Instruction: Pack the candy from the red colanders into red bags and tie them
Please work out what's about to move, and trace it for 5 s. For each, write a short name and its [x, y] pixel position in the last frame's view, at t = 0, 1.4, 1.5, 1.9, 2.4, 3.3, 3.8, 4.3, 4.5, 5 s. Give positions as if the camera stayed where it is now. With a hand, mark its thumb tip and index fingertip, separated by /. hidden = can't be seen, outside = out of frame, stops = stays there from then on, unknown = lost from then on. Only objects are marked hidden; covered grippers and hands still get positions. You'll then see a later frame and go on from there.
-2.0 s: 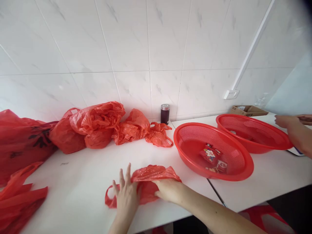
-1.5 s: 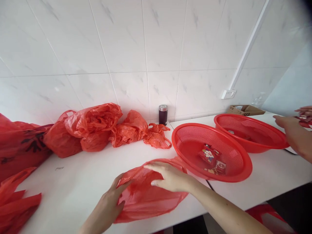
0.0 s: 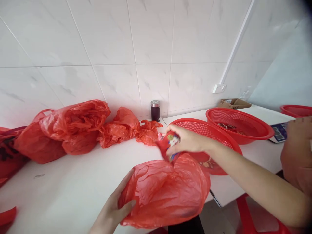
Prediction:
red plastic bag: [165, 192] [151, 192] [151, 191] [151, 193] [150, 190] [144, 196] [145, 197] [145, 195] [132, 200] [113, 173]
handful of red and white candy packets: [169, 144] [160, 185] [160, 185] [160, 185] [160, 185] [158, 191] [154, 183] [158, 182] [149, 178] hidden
handful of small gold-wrapped candies: [205, 164] [185, 155] [184, 154] [158, 151] [137, 206] [137, 206] [137, 206] [137, 206] hidden hidden
red candy packet with white label: hidden hidden hidden hidden [210, 160] [134, 193] [134, 193] [134, 193] [130, 193] hidden
left hand: [136, 196]/[133, 170] [131, 200]/[128, 176] [131, 200]/[128, 177] [131, 198]/[127, 175] [129, 201]/[125, 177] [126, 206]/[122, 181] [127, 207]/[122, 182] [116, 219]/[112, 232] [83, 202]/[84, 209] [36, 159]/[47, 155]
right hand: [169, 156]/[166, 140] [185, 158]/[183, 154] [185, 156]/[185, 156] [156, 161]/[152, 152] [215, 166]/[209, 161] [167, 183]/[162, 185] [160, 172]/[156, 174] [170, 157]/[162, 155] [162, 139]/[158, 135] [163, 118]/[165, 117]

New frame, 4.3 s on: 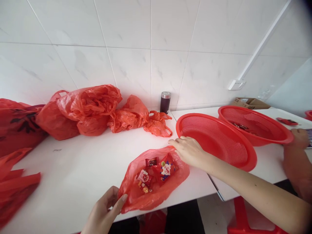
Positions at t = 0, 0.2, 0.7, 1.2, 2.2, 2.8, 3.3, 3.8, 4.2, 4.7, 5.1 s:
red plastic bag: [154, 179] [145, 181] [132, 152] [148, 150] [138, 168] [143, 164] [141, 166] [139, 169] [141, 163] [142, 161] [140, 159]
handful of red and white candy packets: [165, 169] [160, 163] hidden hidden hidden hidden hidden hidden hidden hidden hidden
left hand: [127, 194]/[122, 204] [100, 175]/[100, 181] [66, 129]/[72, 127] [96, 136]/[93, 138] [133, 128]/[132, 139] [124, 143]/[132, 140] [114, 175]/[119, 177] [128, 156]/[131, 160] [125, 152]/[127, 156] [129, 150]/[129, 153] [120, 149]/[122, 154]
right hand: [179, 148]/[171, 145] [175, 129]/[172, 125] [183, 106]/[185, 105] [187, 98]/[189, 98] [138, 130]/[140, 131] [137, 135]/[130, 133] [152, 137]/[158, 143] [141, 153]/[145, 151] [152, 143]/[154, 146] [152, 144]/[155, 145] [155, 142]/[157, 143]

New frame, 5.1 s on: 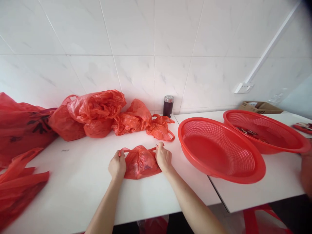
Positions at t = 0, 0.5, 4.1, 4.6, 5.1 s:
red plastic bag: [160, 131] [160, 131] [160, 131] [158, 129] [151, 141]
red plastic colander: [221, 150] [221, 150] [228, 147] [232, 132] [235, 118]
red plastic colander: [266, 131] [266, 131] [260, 105] [232, 142] hidden
handful of dark red candy packets: [248, 131] [248, 131] [241, 105] [215, 139] hidden
handful of red and gold candies: hidden hidden [263, 117] [246, 150] hidden
left hand: [123, 151]/[125, 156] [110, 152]/[111, 151] [186, 156]/[185, 153] [182, 151]/[182, 141] [157, 150]/[157, 152]
right hand: [157, 146]/[159, 147] [157, 146]/[158, 148] [276, 133]/[266, 130] [303, 172]/[285, 167] unknown

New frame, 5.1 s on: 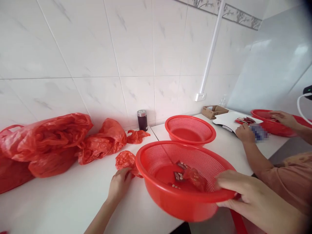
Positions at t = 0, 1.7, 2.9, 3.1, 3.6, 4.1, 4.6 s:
red plastic bag: [127, 162] [113, 209] [133, 210] [138, 210] [147, 213] [147, 221] [147, 218]
handful of dark red candy packets: hidden [170, 152] [168, 153] [170, 149] [138, 162] [119, 216] [113, 228]
left hand: [131, 172]/[133, 174] [110, 210]/[118, 196] unknown

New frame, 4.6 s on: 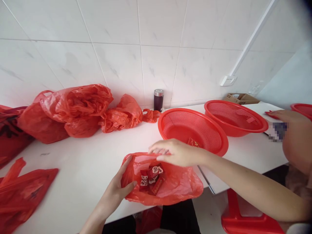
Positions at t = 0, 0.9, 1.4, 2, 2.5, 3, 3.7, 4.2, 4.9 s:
red plastic bag: [163, 182] [161, 182] [161, 182] [159, 184] [155, 187] [153, 184] [126, 203] [127, 206] [129, 197]
handful of red and gold candies: [194, 143] [187, 144] [185, 131] [184, 130] [152, 173] [159, 171] hidden hidden hidden
left hand: [137, 176]/[131, 156] [115, 184]/[112, 169] [118, 192]/[122, 181] [121, 194]/[122, 198] [117, 193]/[117, 192] [109, 196]/[112, 194] [64, 176]/[66, 168] [59, 175]/[64, 167] unknown
right hand: [160, 158]/[150, 153] [189, 149]/[182, 144] [184, 134]/[182, 135] [183, 133]/[182, 134] [148, 188]/[141, 164] [194, 174]/[186, 161] [182, 146]/[180, 142] [161, 164]/[154, 159] [154, 146]/[138, 140]

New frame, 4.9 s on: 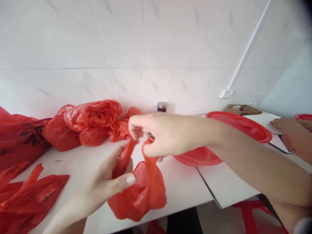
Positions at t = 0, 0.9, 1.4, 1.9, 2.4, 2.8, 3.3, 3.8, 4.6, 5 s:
red plastic bag: [138, 192] [137, 183] [141, 188] [139, 190] [129, 191] [133, 191] [135, 176] [134, 177] [131, 180] [138, 181]
right hand: [158, 149]/[147, 145] [137, 157]/[132, 151] [136, 165]/[139, 168] [145, 160]/[142, 161] [156, 161]/[156, 161] [141, 180]/[139, 178] [149, 164]/[144, 163] [144, 163]/[142, 158] [153, 151]/[153, 165] [155, 151]/[153, 161]

